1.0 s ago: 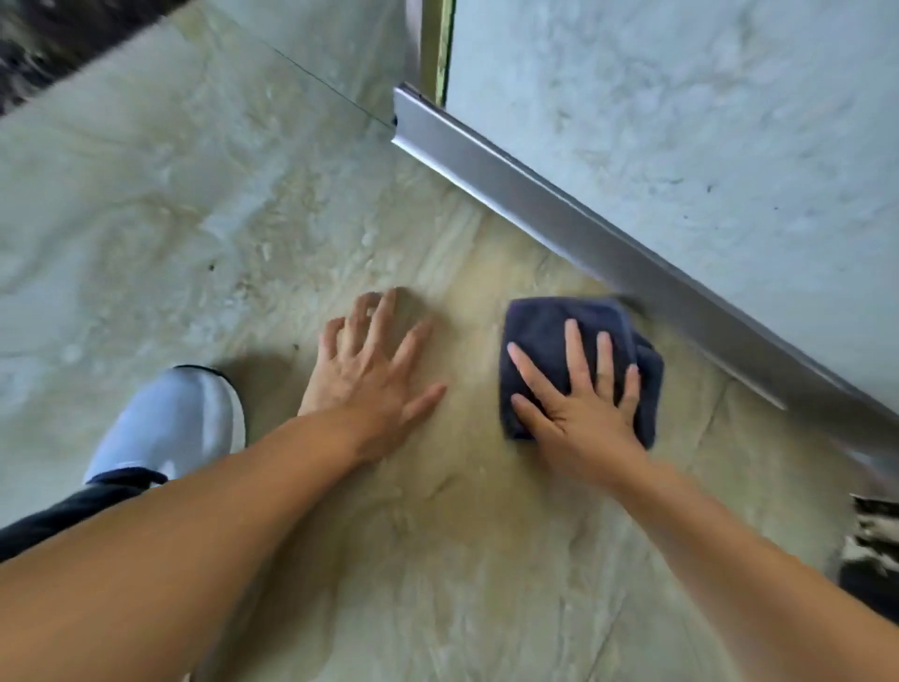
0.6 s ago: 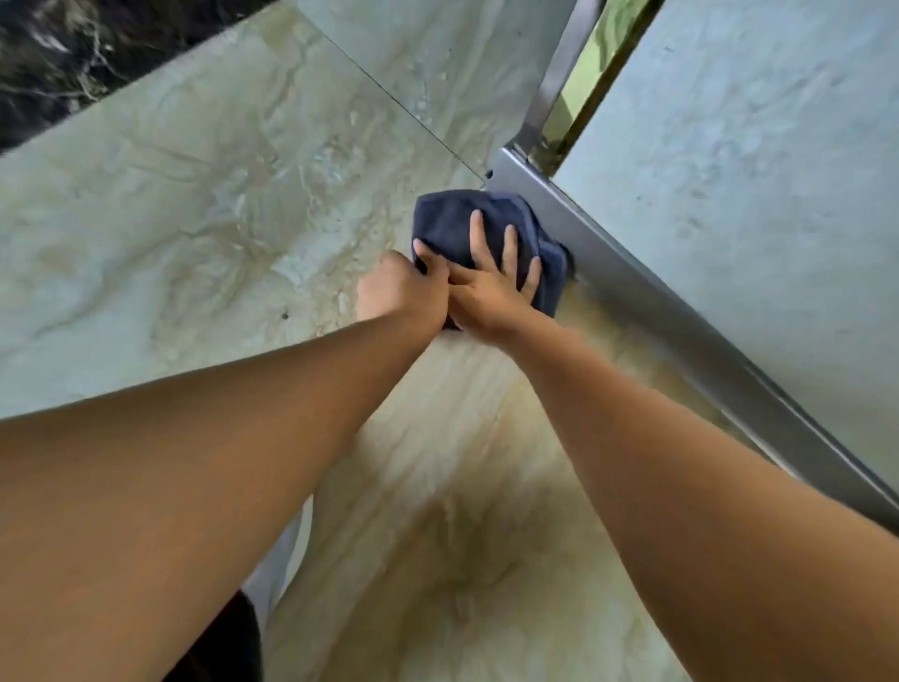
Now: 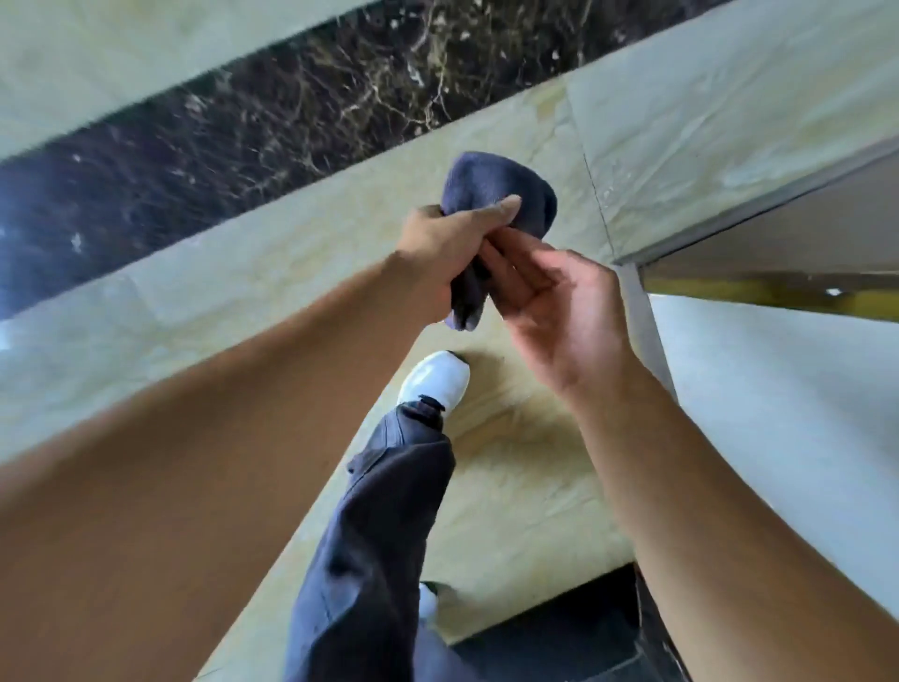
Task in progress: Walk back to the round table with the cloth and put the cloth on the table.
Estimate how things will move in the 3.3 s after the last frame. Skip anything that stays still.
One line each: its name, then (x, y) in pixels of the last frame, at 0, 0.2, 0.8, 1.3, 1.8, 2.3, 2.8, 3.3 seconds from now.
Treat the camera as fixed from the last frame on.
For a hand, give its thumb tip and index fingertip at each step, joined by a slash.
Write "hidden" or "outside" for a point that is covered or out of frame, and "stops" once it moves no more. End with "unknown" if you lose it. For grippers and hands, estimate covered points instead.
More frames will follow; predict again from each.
folded dark grey cloth: (492, 225) outside hidden hidden hidden hidden hidden hidden
left hand: (524, 207)/(498, 243) outside unknown
right hand: (521, 259)/(494, 238) outside unknown

